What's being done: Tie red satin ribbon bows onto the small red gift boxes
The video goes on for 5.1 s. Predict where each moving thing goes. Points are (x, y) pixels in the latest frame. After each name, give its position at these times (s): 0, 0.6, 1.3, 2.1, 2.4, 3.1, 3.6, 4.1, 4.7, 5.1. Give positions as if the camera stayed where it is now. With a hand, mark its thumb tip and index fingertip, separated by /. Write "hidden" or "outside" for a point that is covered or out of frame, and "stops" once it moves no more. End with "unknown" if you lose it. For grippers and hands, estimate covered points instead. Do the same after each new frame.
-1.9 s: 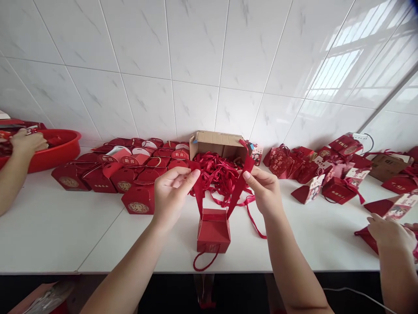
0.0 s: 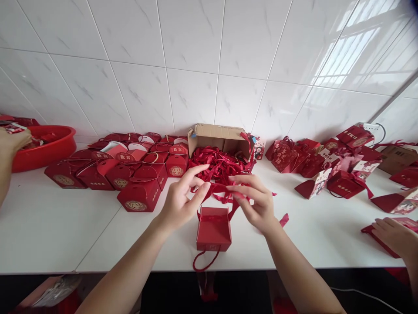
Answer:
red satin ribbon: (217, 191) (214, 223) (214, 222) (215, 221) (215, 222) (214, 223) (214, 223) (215, 223) (223, 216) (223, 215)
left hand: (207, 184)/(208, 169) (167, 225)/(167, 223) (206, 222)/(205, 211) (204, 218)/(199, 227) (208, 223)/(202, 226) (207, 222)/(204, 222) (208, 223)/(205, 222) (203, 216)/(193, 229) (215, 221)/(209, 206) (217, 210)/(213, 195)
right hand: (238, 192)/(228, 193) (269, 231)/(271, 225) (219, 237)/(222, 202) (232, 221)/(238, 232) (231, 223)/(238, 234) (230, 225)/(237, 236) (230, 224)/(237, 236) (234, 223)/(242, 233) (238, 221)/(232, 218) (224, 221)/(221, 212)

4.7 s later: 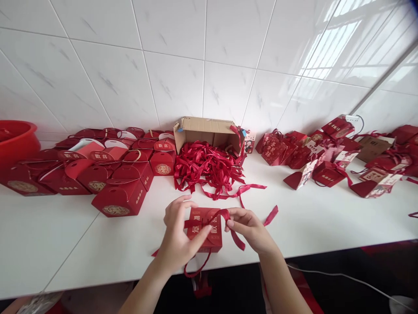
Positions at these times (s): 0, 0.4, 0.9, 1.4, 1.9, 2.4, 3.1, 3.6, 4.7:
small red gift box with cord handle: (205, 230) (207, 231) (203, 230) (204, 230) (203, 229) (202, 236) (203, 234) (203, 234) (201, 238)
red satin ribbon: (213, 217) (213, 216) (204, 220) (207, 215) (209, 220) (208, 213) (208, 215) (203, 221) (205, 228)
left hand: (205, 223)/(197, 208) (206, 210)/(201, 196) (195, 227)/(193, 216) (200, 211)/(201, 205) (193, 220)/(188, 231) (210, 204)/(216, 206) (198, 220)/(199, 222) (195, 224)/(198, 226) (198, 225)/(202, 226)
right hand: (228, 222)/(223, 218) (214, 222)/(210, 212) (207, 221)/(205, 226) (208, 221)/(203, 215) (211, 220)/(203, 224) (202, 224)/(205, 235) (207, 219)/(217, 217) (207, 222)/(204, 224) (213, 222)/(209, 219)

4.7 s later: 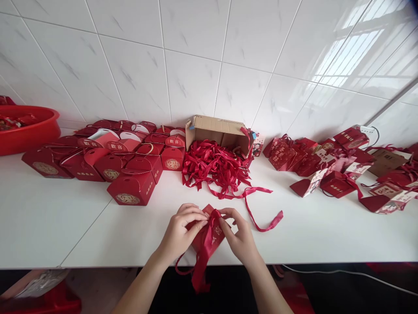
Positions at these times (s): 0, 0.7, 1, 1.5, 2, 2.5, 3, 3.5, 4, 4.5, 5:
red satin ribbon: (212, 223) (208, 228) (205, 230) (206, 227) (205, 233) (205, 235) (207, 229) (214, 226) stops
left hand: (205, 220)/(209, 222) (202, 221)/(207, 224) (203, 219)/(207, 224) (200, 220)/(205, 223) (207, 226)/(203, 231) (207, 221)/(204, 227) (210, 221)/(202, 224) (214, 223)/(210, 227) (214, 228)/(209, 227) (215, 233)/(211, 223) (216, 221)/(209, 223)
right hand: (220, 219)/(216, 215) (211, 217)/(210, 210) (221, 223)/(203, 226) (218, 230)/(199, 235) (217, 232)/(202, 240) (219, 229)/(202, 239) (219, 229)/(205, 242) (223, 222)/(215, 222) (227, 215)/(230, 214) (225, 220)/(226, 223) (226, 217)/(226, 223)

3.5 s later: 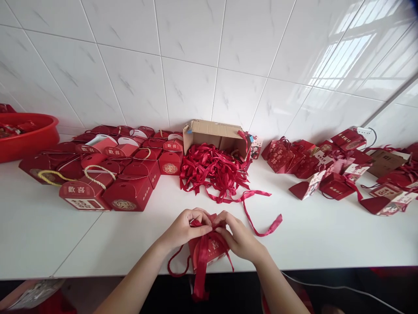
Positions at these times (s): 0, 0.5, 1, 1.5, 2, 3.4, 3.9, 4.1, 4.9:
small red gift box with cord handle: (208, 244) (208, 243) (207, 244) (206, 244) (207, 246) (217, 233) stops
red satin ribbon: (211, 232) (212, 232) (213, 232) (213, 231) (211, 233) (218, 224) stops
red satin ribbon: (261, 235) (261, 235) (261, 235) (261, 235) (261, 235) (273, 290) (260, 240) (264, 241) (307, 256)
left hand: (211, 228)/(207, 233) (211, 234)/(206, 233) (212, 239)/(208, 228) (213, 227)/(206, 229) (213, 233)/(199, 231) (211, 253)/(199, 218) stops
right hand: (220, 228)/(212, 228) (224, 220)/(228, 219) (222, 225)/(224, 228) (223, 222)/(223, 229) (225, 220)/(225, 228) outside (262, 240)/(258, 243) (262, 239)/(260, 242) (337, 254)/(321, 259)

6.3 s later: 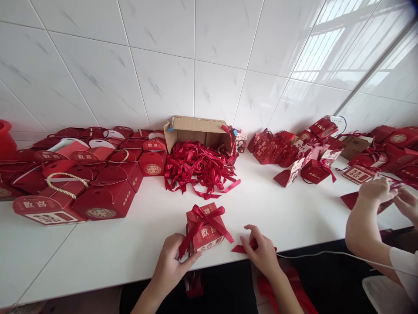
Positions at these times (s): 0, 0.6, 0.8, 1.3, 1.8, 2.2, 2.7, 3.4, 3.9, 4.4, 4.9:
small red gift box with cord handle: (204, 229) (208, 224) (228, 205) (268, 164) stops
red satin ribbon: (206, 220) (209, 213) (228, 196) (270, 158) stops
red satin ribbon: (251, 247) (251, 250) (251, 250) (246, 245) (206, 262) (195, 252) (230, 221) (242, 243) (206, 239) (205, 237) (207, 235)
small red gift box with gold emblem: (108, 194) (108, 194) (108, 194) (108, 194) (108, 194) (108, 194) (108, 194) (169, 226) (177, 228) stops
left hand: (197, 248)/(190, 251) (185, 241)/(181, 238) (207, 245)/(215, 220) (231, 265)/(235, 238) (202, 272)/(203, 267) (133, 250)/(140, 257) (115, 218)/(95, 210) (154, 244)/(163, 226) (168, 233)/(177, 217) (174, 223)/(180, 216) (175, 224)/(182, 220)
right hand: (243, 237)/(245, 231) (241, 244)/(243, 250) (242, 243)/(243, 249) (239, 244)/(236, 239) (218, 247)/(216, 251) (240, 251)/(239, 254) (276, 234)/(276, 221) (252, 209)/(259, 230) (201, 233)/(216, 252) (199, 229)/(214, 244) (203, 230)/(219, 244)

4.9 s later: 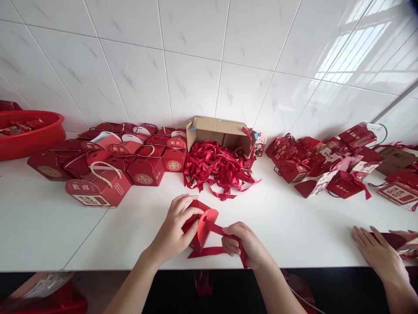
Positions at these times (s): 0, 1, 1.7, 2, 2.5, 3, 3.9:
red satin ribbon: (227, 235) (224, 250) (215, 248) (217, 247) (219, 239) (213, 223) (211, 223)
small red gift box with gold emblem: (198, 225) (199, 230) (200, 233) (200, 234) (204, 232) (205, 229) (206, 228)
left hand: (196, 220)/(203, 217) (193, 209)/(199, 208) (183, 220)/(180, 215) (184, 223)/(181, 219) (183, 215)/(181, 221) (168, 245)/(171, 243) (178, 217)/(176, 221)
right hand: (223, 229)/(239, 246) (206, 207)/(206, 212) (195, 215)/(197, 225) (193, 214)/(191, 225) (204, 208)/(199, 209) (224, 245)/(219, 260) (243, 224)/(242, 227)

